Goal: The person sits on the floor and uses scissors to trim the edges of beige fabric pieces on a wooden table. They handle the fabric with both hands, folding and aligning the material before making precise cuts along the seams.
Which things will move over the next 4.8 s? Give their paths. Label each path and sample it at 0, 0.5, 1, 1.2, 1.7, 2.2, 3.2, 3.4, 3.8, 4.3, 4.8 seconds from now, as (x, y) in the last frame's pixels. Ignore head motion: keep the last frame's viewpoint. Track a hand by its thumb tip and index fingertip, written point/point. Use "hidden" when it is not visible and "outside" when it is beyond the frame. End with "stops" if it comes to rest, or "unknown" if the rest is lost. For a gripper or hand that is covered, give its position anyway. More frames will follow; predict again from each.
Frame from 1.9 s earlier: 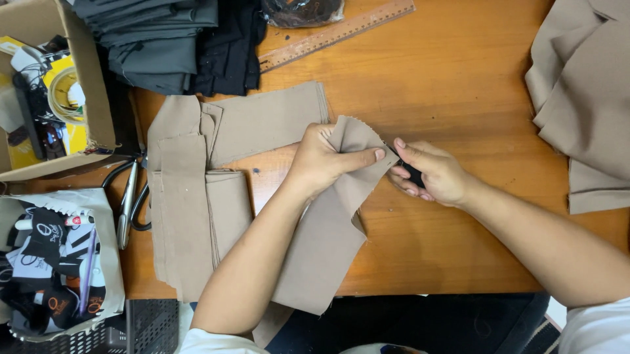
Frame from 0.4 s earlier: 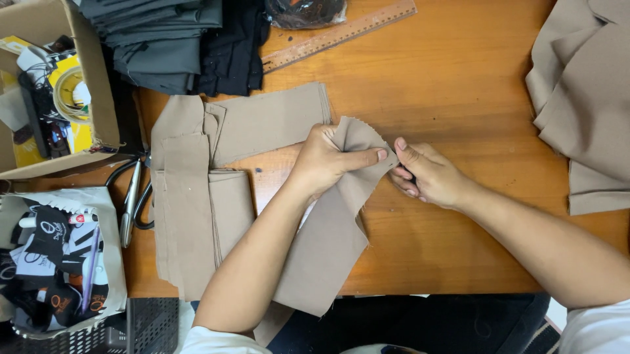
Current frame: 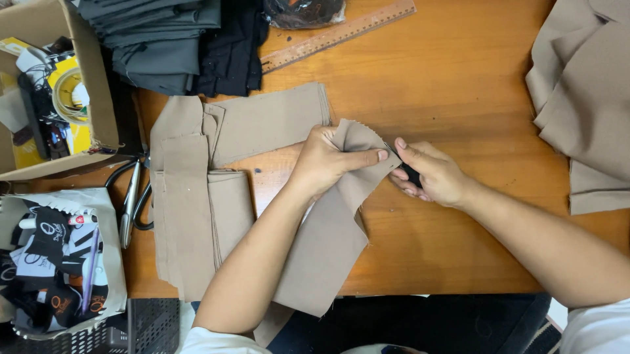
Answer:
black thread snips: (408, 171) (409, 173) (408, 174) (408, 174) (408, 169) (415, 160) (402, 155) (405, 157) (407, 163) stops
left hand: (389, 153)/(379, 149) (389, 155)/(380, 149) (387, 154)/(378, 150) (386, 154)/(377, 150) (390, 157)/(381, 151) (384, 137)/(374, 138) (380, 148)/(376, 143) (383, 146)/(379, 141) stops
right hand: (396, 135)/(405, 180) (396, 135)/(407, 180) (397, 135)/(408, 179) (397, 136)/(410, 180) (398, 137)/(410, 180) (410, 136)/(395, 146) (404, 132)/(391, 167) (403, 133)/(395, 167) (400, 135)/(401, 170) stops

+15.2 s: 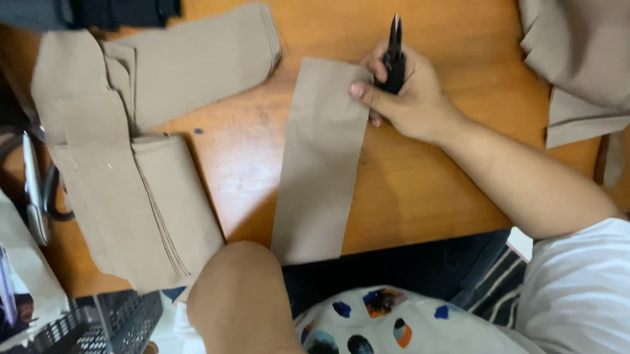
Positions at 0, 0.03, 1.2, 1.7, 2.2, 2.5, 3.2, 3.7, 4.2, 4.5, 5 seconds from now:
beige fabric strip: (320, 160) (320, 163) (324, 153) (321, 165) (321, 165) (324, 168) (324, 166) (323, 174) stops
black thread snips: (394, 61) (393, 63) (394, 63) (391, 62) (390, 57) (402, 53) (415, 30) (422, 18) (411, 36) (402, 48) (406, 44)
right hand: (353, 87)/(385, 80) (353, 87)/(384, 81) (355, 87)/(386, 79) (353, 86)/(381, 76) (350, 85)/(378, 70) (355, 87)/(386, 68) (379, 44)/(398, 45) (372, 49)/(407, 44) (357, 76)/(397, 59) (356, 84)/(394, 64) (356, 77)/(392, 61)

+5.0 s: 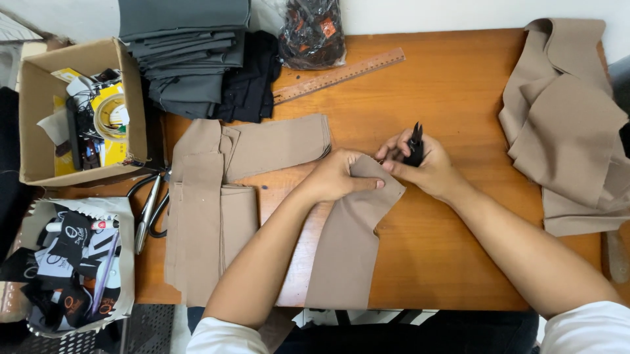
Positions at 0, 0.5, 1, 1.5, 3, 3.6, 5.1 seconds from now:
black thread snips: (415, 148) (418, 140) (400, 154) (397, 164) (394, 164) hidden hidden
left hand: (381, 189)/(379, 180) (385, 171)/(381, 170) (386, 161)/(384, 156) (382, 161)/(380, 157) (382, 164)/(380, 160) (384, 163)/(381, 157) (390, 172)/(387, 164)
right hand: (381, 164)/(406, 157) (386, 153)/(409, 150) (398, 132)/(385, 158) (389, 150)/(384, 176) (389, 149)/(388, 180) (389, 145)/(399, 180) (389, 152)/(390, 182)

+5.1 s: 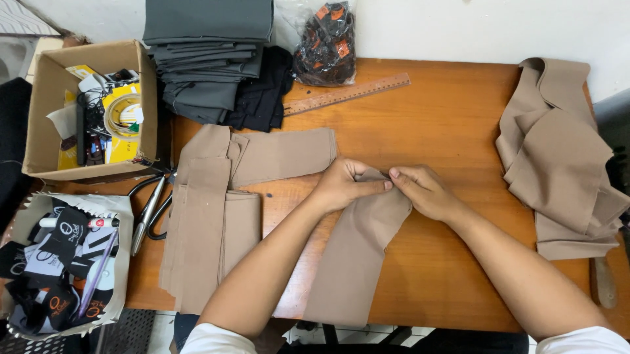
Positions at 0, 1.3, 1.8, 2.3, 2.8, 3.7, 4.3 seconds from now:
black thread snips: hidden (386, 177) (387, 177) (385, 177) (382, 179) (410, 173) (417, 166)
left hand: (397, 187)/(394, 180) (388, 190)/(388, 181) (396, 188)/(396, 179) (388, 187)/(388, 183) (394, 188)/(396, 180) (384, 170)/(386, 169) (387, 195)/(387, 188)
right hand: (395, 169)/(394, 197) (392, 165)/(403, 198) (395, 164)/(405, 197) (394, 166)/(408, 197) (392, 168)/(406, 200) (388, 183)/(392, 169) (389, 178)/(394, 162)

